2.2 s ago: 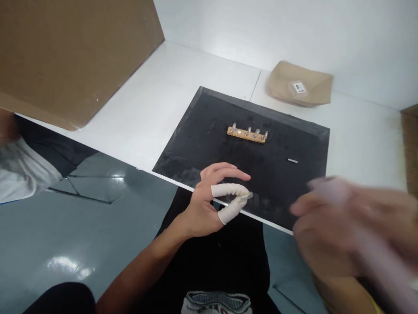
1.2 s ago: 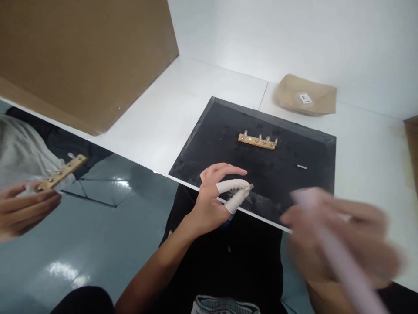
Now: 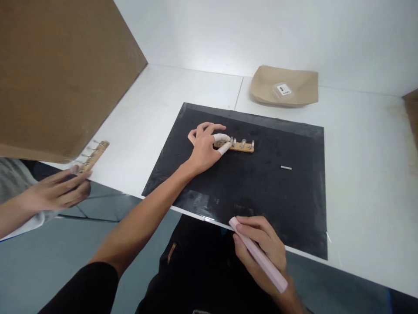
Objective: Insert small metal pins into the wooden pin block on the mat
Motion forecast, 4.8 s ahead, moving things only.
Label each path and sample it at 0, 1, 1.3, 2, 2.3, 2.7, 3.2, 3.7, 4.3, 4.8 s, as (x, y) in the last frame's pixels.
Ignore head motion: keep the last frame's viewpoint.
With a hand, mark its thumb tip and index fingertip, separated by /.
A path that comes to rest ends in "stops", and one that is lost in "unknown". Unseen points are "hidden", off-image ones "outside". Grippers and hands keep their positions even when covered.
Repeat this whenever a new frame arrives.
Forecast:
pink stick-shaped tool: (259, 255) (261, 262) (262, 262) (250, 267) (245, 269) (242, 264) (244, 266) (244, 263) (244, 265) (261, 263)
small metal pin with clear tip: (232, 141) (232, 143) (229, 149) (222, 164) (222, 164) (218, 169) (224, 142) (230, 139) stops
left hand: (227, 143)/(229, 142) (227, 145)/(229, 144) (228, 150)/(227, 150) (220, 168)/(219, 163) (216, 162)/(217, 166) (214, 168)/(215, 168) (220, 144)/(221, 142) (226, 143)/(227, 142) (227, 145)/(225, 137) (219, 156)/(212, 131)
right hand: (239, 234)/(236, 228) (239, 244)/(235, 234) (241, 245)/(236, 236) (230, 251)/(225, 244) (227, 253)/(222, 246) (225, 249)/(219, 244) (226, 251)/(221, 244) (227, 248)/(221, 241) (227, 250)/(221, 242) (238, 248)/(235, 238)

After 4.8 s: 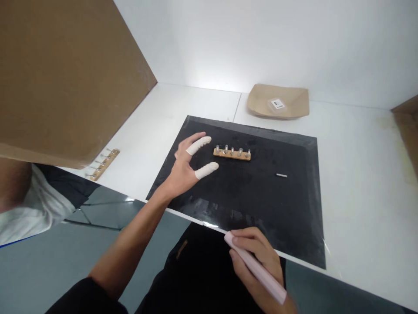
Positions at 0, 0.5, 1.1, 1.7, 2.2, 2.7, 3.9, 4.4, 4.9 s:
pink stick-shaped tool: (256, 267) (305, 248) (285, 204) (276, 213) (276, 215) (276, 214) (275, 214) (277, 214) (253, 200)
left hand: (217, 164)/(212, 141) (150, 204)/(225, 163) outside/(248, 221) (223, 163)/(224, 144) (229, 155)/(227, 150) (226, 155)/(226, 150) (219, 155)/(217, 148) (219, 164)/(219, 142) (192, 118)/(202, 109)
right hand: (235, 252)/(231, 241) (276, 215)/(269, 206) (263, 182)/(263, 170) (259, 198)/(262, 189) (260, 203)/(262, 192) (260, 202)/(262, 192) (260, 203)/(261, 192) (259, 203)/(263, 190) (254, 194)/(243, 189)

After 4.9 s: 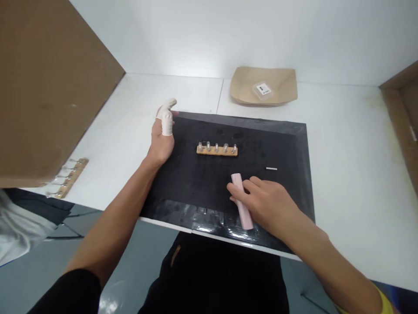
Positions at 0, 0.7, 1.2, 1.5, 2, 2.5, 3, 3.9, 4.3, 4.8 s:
pink stick-shaped tool: (242, 201) (254, 185) (277, 140) stops
left hand: (164, 115)/(177, 102) (188, 115)/(179, 96) (189, 114)/(180, 95) (189, 111)/(178, 94) (188, 110)/(178, 93) (188, 110)/(180, 93) (185, 108)/(180, 96) (199, 124)/(202, 108) (228, 156)/(233, 141) (235, 154)/(244, 141)
right hand: (243, 194)/(232, 189) (242, 188)/(244, 188) (261, 151)/(263, 149) (260, 151)/(261, 149) (260, 157)/(271, 130) (250, 174)/(256, 169) (236, 158)/(235, 148) (237, 160)/(237, 147) stops

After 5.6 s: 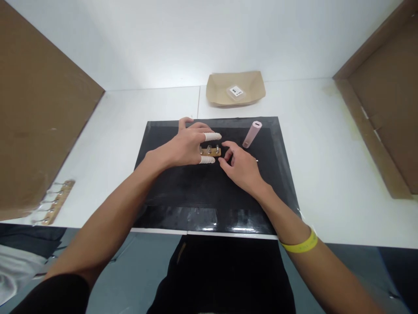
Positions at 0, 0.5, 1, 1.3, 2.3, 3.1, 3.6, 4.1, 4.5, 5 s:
left hand: (215, 159)/(220, 141) (211, 155)/(214, 145) (210, 156)/(212, 148) (212, 156)/(210, 149) (212, 158)/(211, 147) (212, 157)/(211, 147) (213, 158)/(212, 148) (194, 144)/(194, 128) (179, 135)/(174, 118) (180, 135)/(172, 118)

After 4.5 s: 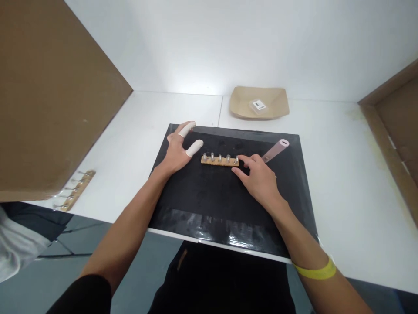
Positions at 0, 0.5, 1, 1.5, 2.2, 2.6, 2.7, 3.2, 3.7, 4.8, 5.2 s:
left hand: (202, 140)/(198, 124) (203, 141)/(196, 123) (204, 142)/(196, 123) (204, 143)/(197, 123) (203, 142)/(196, 123) (203, 141)/(196, 124) (203, 141)/(196, 124) (202, 140)/(195, 123) (200, 138)/(193, 122) (198, 139)/(204, 141) (195, 136)/(203, 145)
right hand: (235, 168)/(236, 157) (239, 170)/(237, 159) (240, 171)/(243, 148) (240, 171)/(248, 144) (239, 171)/(254, 141) (239, 170)/(252, 143) (239, 170)/(252, 143) (243, 168)/(255, 143) (237, 169)/(249, 147) (208, 195)/(216, 171) (196, 191)/(200, 184)

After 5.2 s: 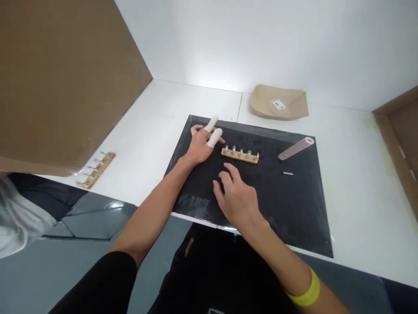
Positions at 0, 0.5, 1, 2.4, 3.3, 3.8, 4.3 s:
wooden pin block: (240, 156) (240, 156) (240, 155) (252, 178) stops
left hand: (220, 128)/(222, 138) (200, 118)/(206, 122) (204, 118)/(209, 124) (208, 119)/(209, 115) (208, 119)/(205, 111) stops
right hand: (216, 181)/(218, 174) (197, 158)/(212, 155) (202, 159)/(213, 154) (254, 209)/(262, 219) (266, 188)/(281, 166) (269, 190)/(278, 169) (267, 192)/(277, 167)

